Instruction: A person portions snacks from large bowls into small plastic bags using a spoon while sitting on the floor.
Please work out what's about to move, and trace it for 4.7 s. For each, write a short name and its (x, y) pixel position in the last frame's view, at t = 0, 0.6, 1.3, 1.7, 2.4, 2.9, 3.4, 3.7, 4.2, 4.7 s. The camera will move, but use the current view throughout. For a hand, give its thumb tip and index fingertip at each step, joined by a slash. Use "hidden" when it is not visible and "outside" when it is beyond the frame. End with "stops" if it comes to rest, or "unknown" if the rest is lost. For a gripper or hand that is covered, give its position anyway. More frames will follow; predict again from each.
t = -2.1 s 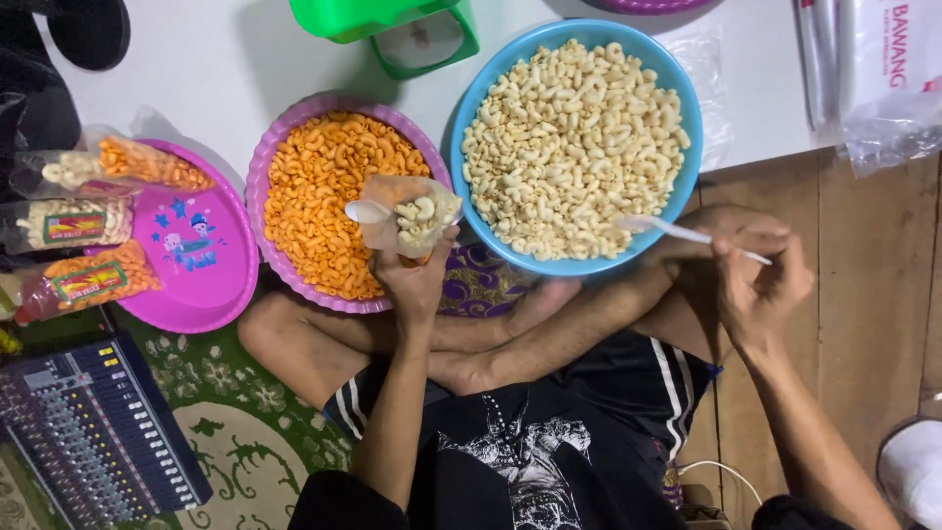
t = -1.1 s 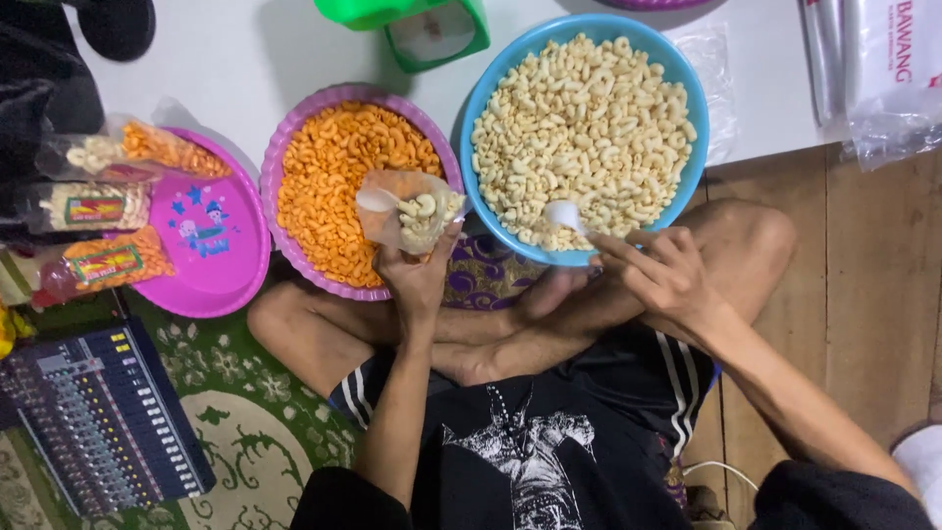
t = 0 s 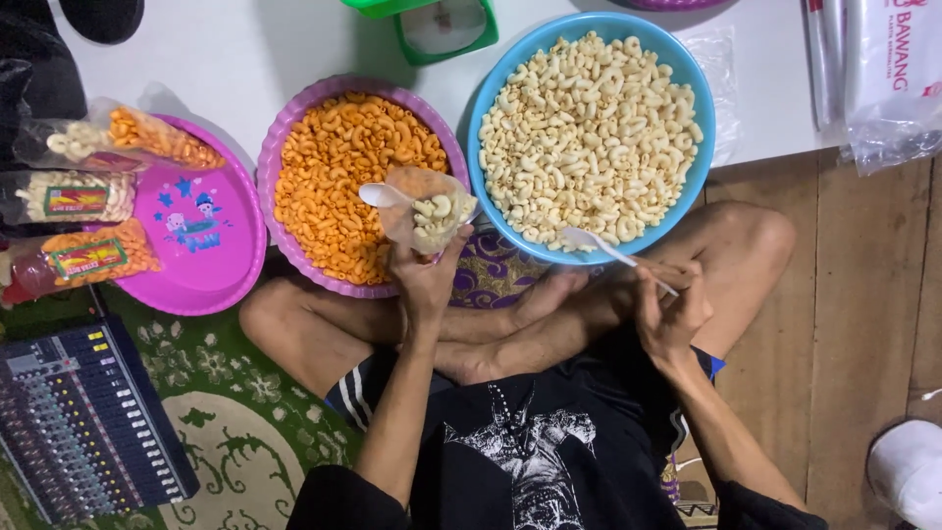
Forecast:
white plastic spoon: (618, 256) (601, 194) (621, 219) (596, 204) (675, 170) (663, 201) (689, 197) (684, 183) (677, 188) (705, 224)
clear plastic bag of pale snacks: (428, 212) (421, 213) (425, 216) (431, 216) (437, 203) (456, 201) (454, 198) (460, 202) (495, 203) (560, 213)
left hand: (470, 231)/(422, 205) (462, 231)/(411, 205) (459, 234)/(423, 214) (463, 234)/(431, 218) (476, 225)/(425, 197) (495, 225)/(446, 194) (493, 224)/(449, 194) (496, 231)/(453, 200) (527, 236)/(489, 210) (567, 264)/(546, 221)
right hand: (638, 264)/(653, 276) (613, 215)/(635, 221) (643, 242)/(661, 244) (610, 231)/(621, 221) (705, 199)/(715, 207) (689, 213)/(696, 229) (714, 199)/(728, 213) (712, 185)/(727, 200) (717, 188)/(726, 203) (757, 224)/(789, 245)

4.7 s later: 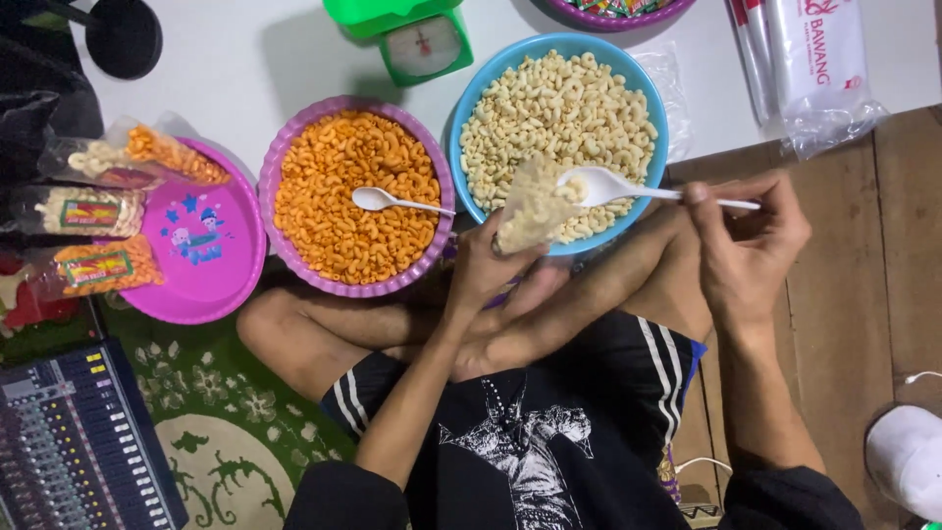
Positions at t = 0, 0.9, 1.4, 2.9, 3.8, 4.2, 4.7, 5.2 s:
white plastic spoon: (651, 193) (576, 250) (681, 190) (627, 182) (702, 178) (620, 225) (617, 240) (701, 173)
clear plastic bag of pale snacks: (533, 208) (520, 220) (409, 203) (385, 196) (565, 202) (571, 216) (562, 216) (470, 194)
left hand: (542, 254)/(521, 216) (544, 271)/(512, 226) (441, 218)/(415, 202) (420, 208)/(387, 197) (558, 247)/(544, 194) (575, 263)/(557, 209) (565, 261)/(550, 211) (498, 217)/(473, 187)
right hand: (692, 188)/(721, 202) (593, 242)/(633, 252) (704, 188)/(722, 207) (654, 179)/(668, 191) (744, 175)/(778, 186) (651, 237)/(665, 234) (648, 250)/(666, 247) (730, 172)/(754, 190)

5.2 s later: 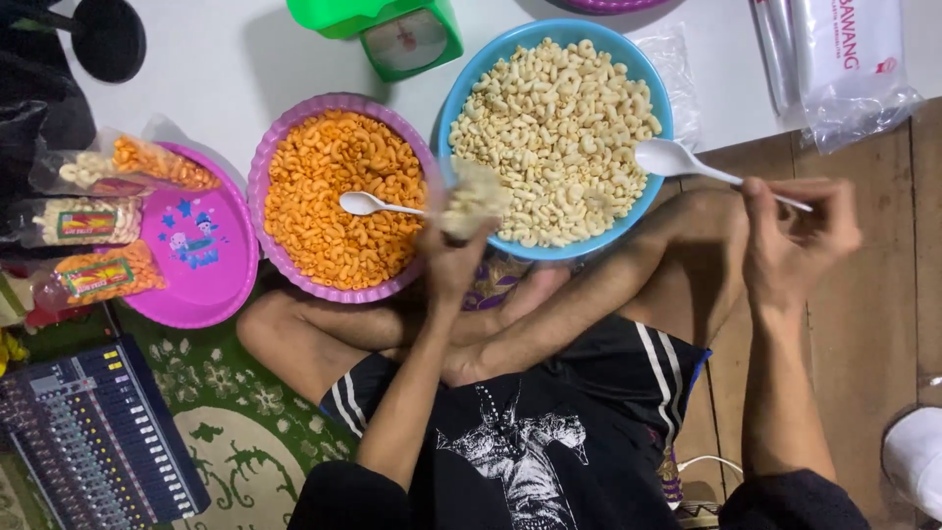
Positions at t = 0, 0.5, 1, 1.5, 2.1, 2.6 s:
white plastic spoon: (714, 174) (663, 182) (665, 176) (656, 170) (643, 175) (674, 180)
clear plastic bag of pale snacks: (468, 200) (399, 202) (404, 206) (406, 205) (409, 208) (434, 204)
left hand: (498, 223)/(471, 193) (437, 212)/(395, 190) (441, 215)/(402, 193) (443, 218)/(401, 195) (448, 221)/(407, 197) (467, 223)/(433, 192)
right hand: (746, 173)/(774, 192) (678, 182)/(701, 195) (689, 177)/(709, 184) (679, 171)/(697, 185) (660, 178)/(681, 189) (701, 179)/(722, 190)

